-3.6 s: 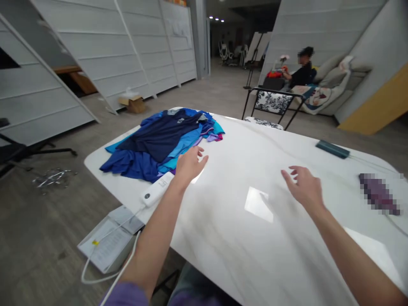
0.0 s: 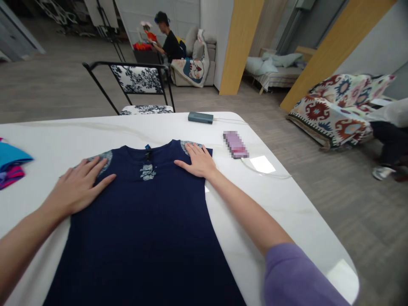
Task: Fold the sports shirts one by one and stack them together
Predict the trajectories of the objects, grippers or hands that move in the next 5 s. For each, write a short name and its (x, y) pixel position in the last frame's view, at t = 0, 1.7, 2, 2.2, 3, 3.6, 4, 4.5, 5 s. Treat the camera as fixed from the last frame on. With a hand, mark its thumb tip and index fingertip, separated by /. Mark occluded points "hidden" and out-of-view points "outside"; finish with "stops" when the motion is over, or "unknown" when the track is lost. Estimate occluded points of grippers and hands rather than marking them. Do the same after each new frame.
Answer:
navy sports T-shirt: (145, 229) outside outside (143, 290) (159, 263) (157, 268) (125, 284) (117, 283) (94, 302)
right hand: (177, 160)/(184, 145) (78, 149)/(83, 151) unknown

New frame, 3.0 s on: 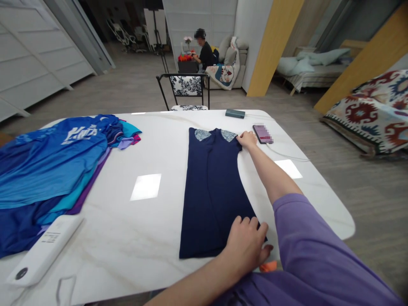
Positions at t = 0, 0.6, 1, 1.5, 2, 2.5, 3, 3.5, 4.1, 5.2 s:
navy sports T-shirt: (214, 189) (213, 189) (203, 187) (199, 186) (195, 184) (202, 194) (208, 191) (206, 206) outside (204, 180)
left hand: (273, 249)/(263, 233) (259, 241)/(259, 230) (229, 243)/(236, 238) (211, 246)/(213, 229) (198, 271)/(204, 237) (199, 255)/(201, 248) (193, 263)/(195, 259) (194, 289)/(206, 268) outside (214, 205)/(208, 187)
right hand: (238, 137)/(242, 137) (238, 136)/(236, 133) (211, 128)/(208, 126) (194, 137)/(197, 132) (211, 211)/(207, 190) (226, 255)/(229, 240) (235, 262)/(226, 253) (232, 281)/(217, 267) outside (215, 165)/(221, 156)

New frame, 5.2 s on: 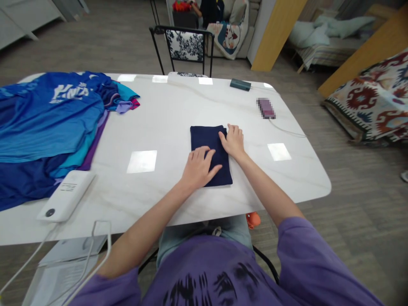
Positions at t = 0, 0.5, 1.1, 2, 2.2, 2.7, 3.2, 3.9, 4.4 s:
navy sports T-shirt: (209, 146) (208, 152) (283, 159) (295, 160) stops
blue gradient Yantai Marathon T-shirt: (48, 121) (48, 121) (48, 121) (48, 121) (48, 121) (45, 124) (45, 121) (38, 158) (166, 156)
left hand: (219, 165)/(214, 151) (218, 185)/(218, 183) (313, 194)/(307, 196) (155, 154)/(153, 146) (66, 153)/(65, 149) (67, 150)/(66, 148) (35, 147)/(46, 151) (59, 210)/(59, 217) (202, 197)/(198, 197)
right hand: (220, 133)/(226, 126) (221, 135)/(224, 132) (297, 145)/(297, 141) (234, 154)/(233, 150) (164, 148)/(166, 147) (92, 106)/(92, 104) (89, 106)/(89, 100) unknown

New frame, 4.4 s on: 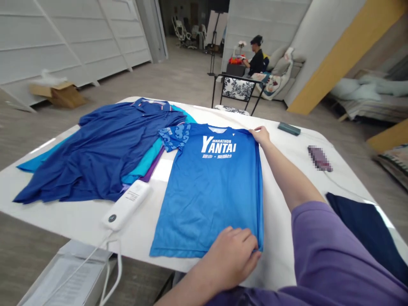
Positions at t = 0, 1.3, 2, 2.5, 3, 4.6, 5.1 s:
blue gradient Yantai Marathon T-shirt: (214, 187) (244, 193) (243, 198) (243, 199) (250, 205) (244, 198) (232, 207)
left hand: (261, 260)/(255, 257) (194, 250)/(195, 235) (191, 264)/(193, 251) (189, 264)/(191, 253) (180, 269)/(184, 261) (208, 164)/(198, 153) (179, 262)/(172, 261)
right hand: (251, 132)/(255, 131) (296, 262)/(302, 252) (282, 242)/(275, 232) (297, 247)/(288, 241) outside/(329, 301) (276, 158)/(283, 152) unknown

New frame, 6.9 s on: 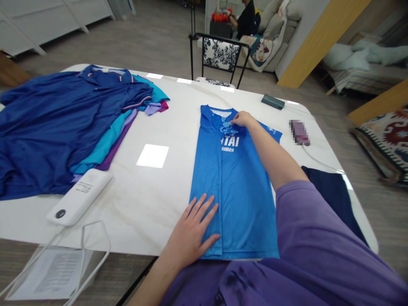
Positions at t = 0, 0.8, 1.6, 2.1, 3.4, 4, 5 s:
blue gradient Yantai Marathon T-shirt: (233, 183) (235, 187) (225, 174) (232, 178) (216, 180) stops
left hand: (217, 235)/(220, 206) (213, 238)/(220, 208) (214, 236)/(218, 205) (237, 231)/(239, 220) (219, 251)/(225, 251) (202, 224)/(201, 225) (205, 234)/(207, 223)
right hand: (230, 125)/(233, 123) (223, 113)/(225, 113) (200, 108)/(204, 108) (255, 112)/(256, 110) unknown

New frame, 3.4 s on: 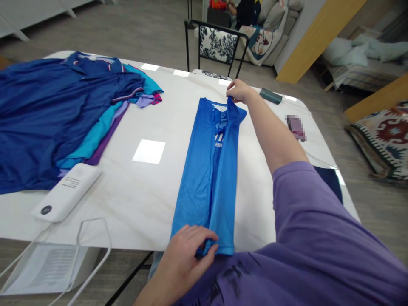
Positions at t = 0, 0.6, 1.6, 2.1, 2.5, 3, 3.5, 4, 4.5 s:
left hand: (211, 245)/(217, 245) (195, 219)/(194, 220) (197, 228)/(200, 217) (192, 226)/(198, 215) (188, 223)/(198, 208) stops

